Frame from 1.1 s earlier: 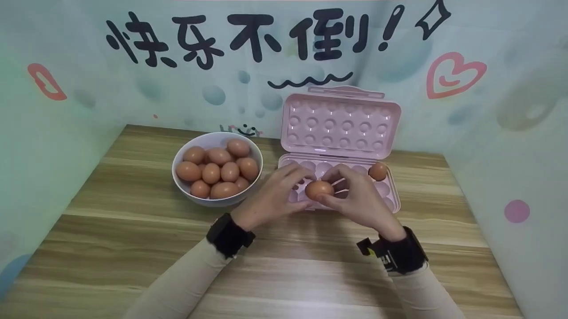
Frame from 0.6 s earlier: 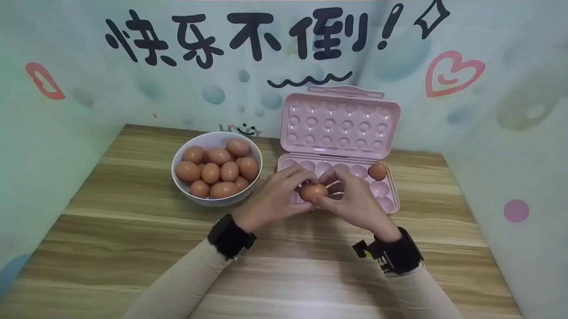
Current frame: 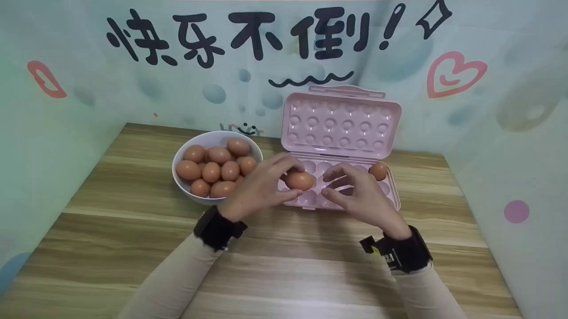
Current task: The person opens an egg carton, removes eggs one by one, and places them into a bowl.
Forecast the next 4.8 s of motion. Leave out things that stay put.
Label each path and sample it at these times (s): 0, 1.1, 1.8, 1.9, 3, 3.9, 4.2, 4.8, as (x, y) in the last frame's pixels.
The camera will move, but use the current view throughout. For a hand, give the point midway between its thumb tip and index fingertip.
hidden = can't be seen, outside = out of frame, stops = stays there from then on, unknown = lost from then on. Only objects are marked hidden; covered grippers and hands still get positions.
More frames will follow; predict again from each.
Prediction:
brown egg: (300, 181) (207, 153) (203, 158) stops
left hand: (301, 173) (206, 147) (203, 153) (204, 153) (212, 150) (284, 178) (296, 186) (297, 191)
right hand: (322, 180) (331, 173) (331, 175) (331, 175) (351, 163) (372, 164) stops

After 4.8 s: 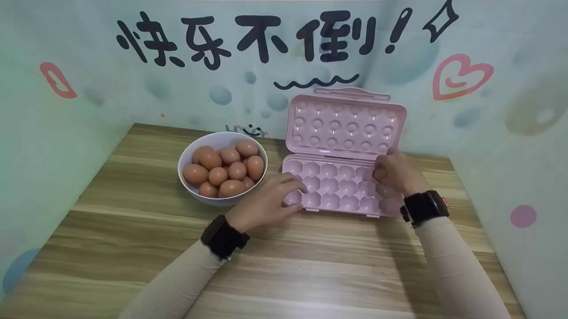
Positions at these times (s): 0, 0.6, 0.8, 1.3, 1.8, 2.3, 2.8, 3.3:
brown egg: (381, 174) (361, 174) (346, 182) (323, 198) (318, 201) (291, 178) (236, 136) (215, 139)
left hand: (301, 192) (305, 184) (307, 184) (314, 190) (319, 196) (293, 170) (239, 132) (219, 132)
right hand: (377, 170) (360, 169) (344, 177) (321, 192) (317, 195) (328, 184) (337, 177) (338, 178)

